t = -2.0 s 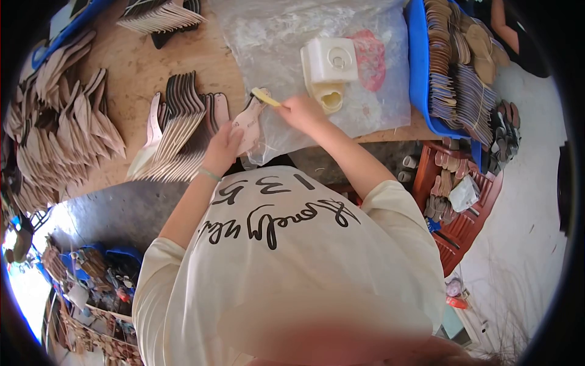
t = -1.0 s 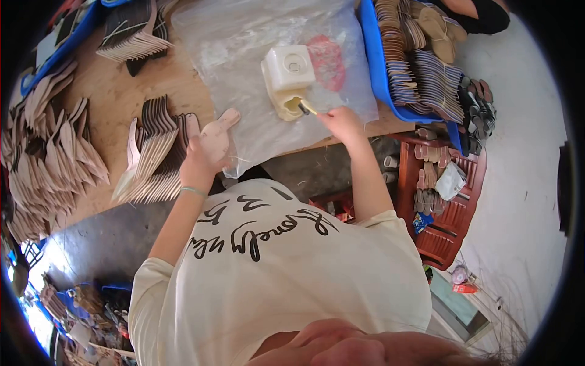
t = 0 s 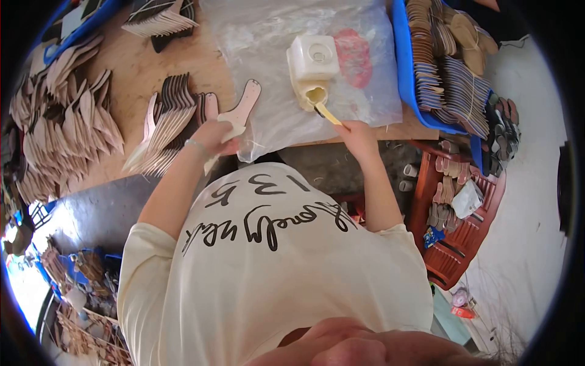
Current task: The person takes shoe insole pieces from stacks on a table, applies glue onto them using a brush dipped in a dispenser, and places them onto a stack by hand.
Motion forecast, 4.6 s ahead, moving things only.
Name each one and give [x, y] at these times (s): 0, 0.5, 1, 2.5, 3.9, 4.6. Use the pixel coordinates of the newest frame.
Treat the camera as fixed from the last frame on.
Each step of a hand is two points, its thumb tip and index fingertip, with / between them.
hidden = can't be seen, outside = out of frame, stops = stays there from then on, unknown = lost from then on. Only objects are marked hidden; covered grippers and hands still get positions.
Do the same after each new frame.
yellow glue brush: [328, 115] [257, 126] [261, 121] [233, 125] [218, 92] [206, 100]
pink insole with cream toe: [235, 119] [236, 114] [238, 115] [239, 121] [163, 150] [159, 171]
left hand: [230, 125]/[236, 129] [227, 119]/[231, 124] [231, 123]/[234, 127] [239, 144]/[237, 144] [152, 182]/[167, 160] [151, 203]/[166, 180]
right hand: [335, 126]/[338, 130] [271, 137]/[273, 138] [271, 133]/[276, 137] [247, 134]/[248, 137] [235, 124]/[231, 110] [221, 130]/[232, 111]

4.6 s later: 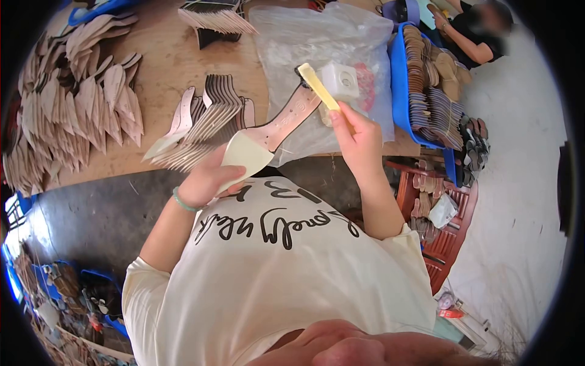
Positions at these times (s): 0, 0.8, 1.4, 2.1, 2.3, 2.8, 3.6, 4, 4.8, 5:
yellow glue brush: [321, 91] [353, 77] [331, 83] [345, 96] [347, 101] [356, 112] [344, 96] [357, 117] [347, 117] [348, 118]
pink insole with cream toe: [265, 137] [220, 129] [95, 92] [106, 84] [106, 84] [106, 79] [116, 80] stops
pink insole with cream toe: [179, 126] [179, 126] [179, 126] [179, 126] [179, 126] [179, 126] [179, 126] [170, 125] [291, 122] [291, 118]
left hand: [244, 170]/[255, 152] [203, 166]/[209, 146] [108, 92]/[91, 99] [139, 96]/[136, 89] [158, 101]/[148, 90] [110, 87]/[98, 90] [150, 115]/[142, 112] [160, 127]/[159, 126] [290, 138]/[286, 125] [294, 124]/[293, 118]
right hand: [334, 114]/[337, 104] [360, 107]/[359, 96] [336, 113]/[337, 103] [349, 125]/[346, 117] [350, 132]/[348, 122] [357, 139]/[354, 130] [345, 124]/[344, 115] [360, 136]/[361, 141] [354, 120]/[360, 128] [356, 124]/[361, 130]

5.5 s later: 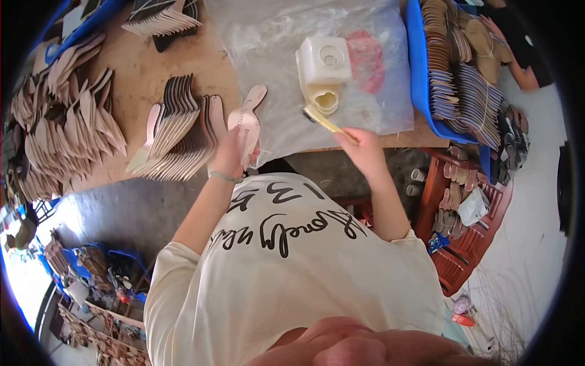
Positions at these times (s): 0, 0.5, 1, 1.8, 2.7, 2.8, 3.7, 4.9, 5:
yellow glue brush: [325, 124] [268, 127] [273, 108] [260, 89] [302, 96] [331, 102] [345, 115] [264, 129] [270, 124]
pink insole with cream toe: [245, 119] [235, 119] [235, 119] [235, 121] [238, 120] [236, 119] [232, 118] [246, 117] [247, 117]
left hand: [236, 127]/[250, 132] [229, 129]/[238, 133] [229, 130]/[238, 134] [230, 130]/[229, 137] [245, 137]/[224, 136] [247, 146]/[220, 131] [216, 125]/[216, 128] [230, 129]/[234, 130] [232, 130]/[238, 131]
right hand: [338, 136]/[339, 135] [282, 138]/[285, 134] [281, 122]/[286, 126] [267, 98]/[279, 103] [315, 111]/[328, 120] [344, 116]/[357, 127] [353, 126]/[361, 130] [274, 141]/[278, 147] [277, 136]/[284, 145]

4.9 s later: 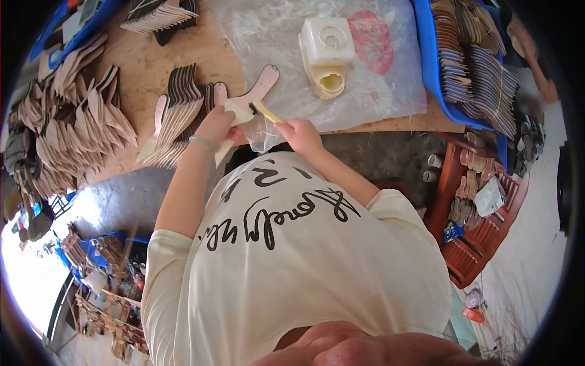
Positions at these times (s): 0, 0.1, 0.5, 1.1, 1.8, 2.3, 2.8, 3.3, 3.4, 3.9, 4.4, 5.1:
yellow glue brush: [268, 113] [274, 109] [293, 98] [291, 90] [265, 98] [245, 109] [306, 62] [263, 98] [266, 104] [244, 115] [239, 115] [231, 116]
pink insole with cream toe: [247, 102] [247, 102] [252, 104] [253, 105] [251, 107] [251, 107] [159, 118] [83, 116] [85, 115] [84, 115] [84, 116] [92, 102]
left hand: [233, 115]/[238, 116] [235, 116]/[240, 116] [235, 114]/[241, 118] [234, 117]/[241, 119] [232, 118]/[238, 118] [240, 123]/[246, 120] [151, 141]/[155, 140] [88, 120]/[85, 112] [90, 120]/[87, 113] [88, 117]/[89, 114] [89, 119]/[86, 114] [95, 109]/[95, 108]
right hand: [278, 125]/[283, 131] [281, 120]/[289, 129] [298, 108]/[306, 116] [293, 102]/[300, 111] [276, 112]/[282, 114] [258, 123]/[260, 127] [316, 89]/[314, 92] [271, 128]/[273, 125] [272, 134]/[274, 131] [251, 148]/[253, 142] unknown

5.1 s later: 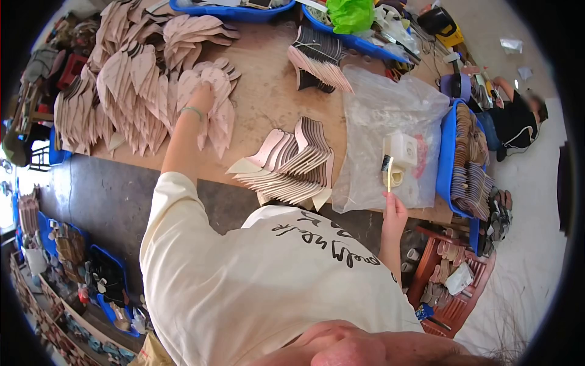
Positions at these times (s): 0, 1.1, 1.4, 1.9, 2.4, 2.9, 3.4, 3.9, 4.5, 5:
yellow glue brush: [389, 176] [414, 185] [419, 198] [408, 193] [404, 181] [407, 183] [409, 192] [404, 186] [380, 177] [372, 169]
pink insole with cream toe: [264, 153] [264, 153] [271, 145] [276, 127] [346, 183] [358, 184] [359, 175] [349, 172] [343, 172] [341, 173]
left hand: [210, 90]/[209, 89] [307, 155]/[293, 159] [294, 148]/[287, 150] [306, 147]/[296, 144] [368, 195]/[362, 191] [377, 195]/[370, 189] [378, 185]/[372, 180] [365, 177]/[362, 177] [357, 176]/[355, 181] [353, 177]/[351, 182]
right hand: [390, 196]/[384, 194] [414, 201]/[407, 199] [418, 214]/[412, 212] [414, 203]/[411, 209] [409, 188]/[411, 191] [410, 193]/[411, 196] [413, 199]/[412, 203] [410, 197]/[407, 200] [387, 186]/[384, 189] [376, 179]/[374, 185]

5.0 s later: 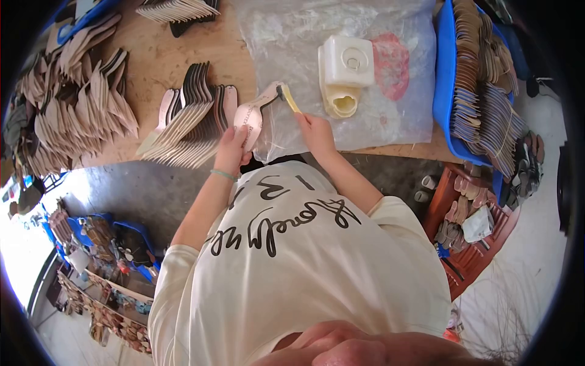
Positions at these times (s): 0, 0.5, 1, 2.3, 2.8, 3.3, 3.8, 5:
yellow glue brush: [292, 101] [285, 85] [264, 112] [354, 117] [361, 131] [281, 127] [277, 124] [298, 84]
pink insole with cream toe: [250, 115] [251, 116] [252, 121] [253, 114] [262, 119] [261, 109] stops
left hand: [244, 127]/[248, 132] [244, 132]/[239, 135] [246, 135]/[240, 136] [239, 134]/[232, 129] [249, 132]/[258, 137] [246, 122]/[252, 127] [246, 124]/[250, 134] [250, 128]/[249, 134]
right hand: [298, 116]/[302, 123] [289, 97]/[298, 104] [278, 125]/[290, 133] [364, 131]/[371, 136] [369, 142]/[373, 146] [295, 138]/[297, 141] [290, 137]/[296, 144] [301, 96]/[308, 105]

